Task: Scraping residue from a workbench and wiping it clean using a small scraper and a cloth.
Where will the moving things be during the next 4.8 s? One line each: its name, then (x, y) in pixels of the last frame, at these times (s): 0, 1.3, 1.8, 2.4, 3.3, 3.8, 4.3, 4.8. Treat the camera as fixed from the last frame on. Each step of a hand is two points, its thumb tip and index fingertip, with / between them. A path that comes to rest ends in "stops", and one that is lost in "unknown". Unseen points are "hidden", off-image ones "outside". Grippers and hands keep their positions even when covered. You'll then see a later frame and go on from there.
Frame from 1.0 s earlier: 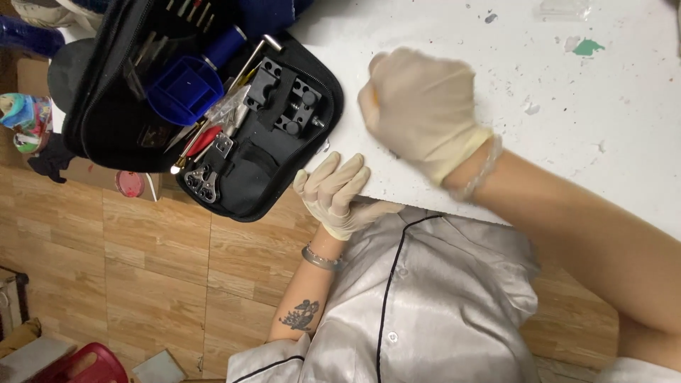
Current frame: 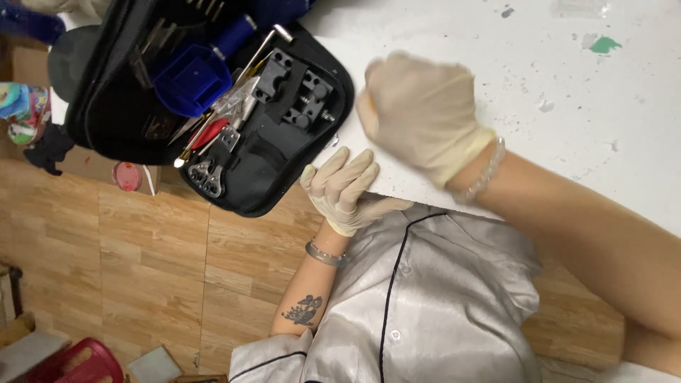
small yellow scraper knife: (371, 103) hidden hidden hidden hidden (378, 94) (378, 81) (382, 87)
right hand: (364, 89)/(389, 129) (377, 95)/(388, 119) (386, 82)/(400, 110) (382, 128)/(400, 138) (393, 172)/(400, 175) (373, 80)/(393, 116) (369, 79)/(390, 96) (369, 83)/(389, 102)

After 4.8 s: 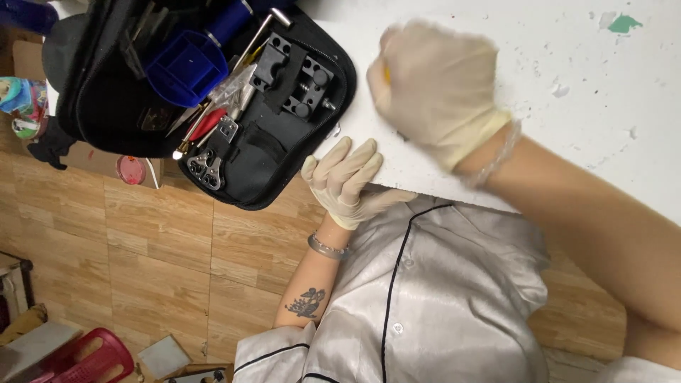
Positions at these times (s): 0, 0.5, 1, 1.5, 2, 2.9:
small yellow scraper knife: (386, 74) (378, 71) (459, 113) (551, 161) (656, 215) outside
left hand: (418, 191)/(375, 161) (419, 191)/(373, 160) (393, 212)/(362, 188) (420, 161)/(390, 136) (405, 178)/(373, 156) (438, 212)/(438, 207)
right hand: (373, 69)/(394, 89) (366, 66)/(392, 98) (363, 119)/(371, 122) (435, 88)/(444, 95) (633, 188)/(665, 163) outside

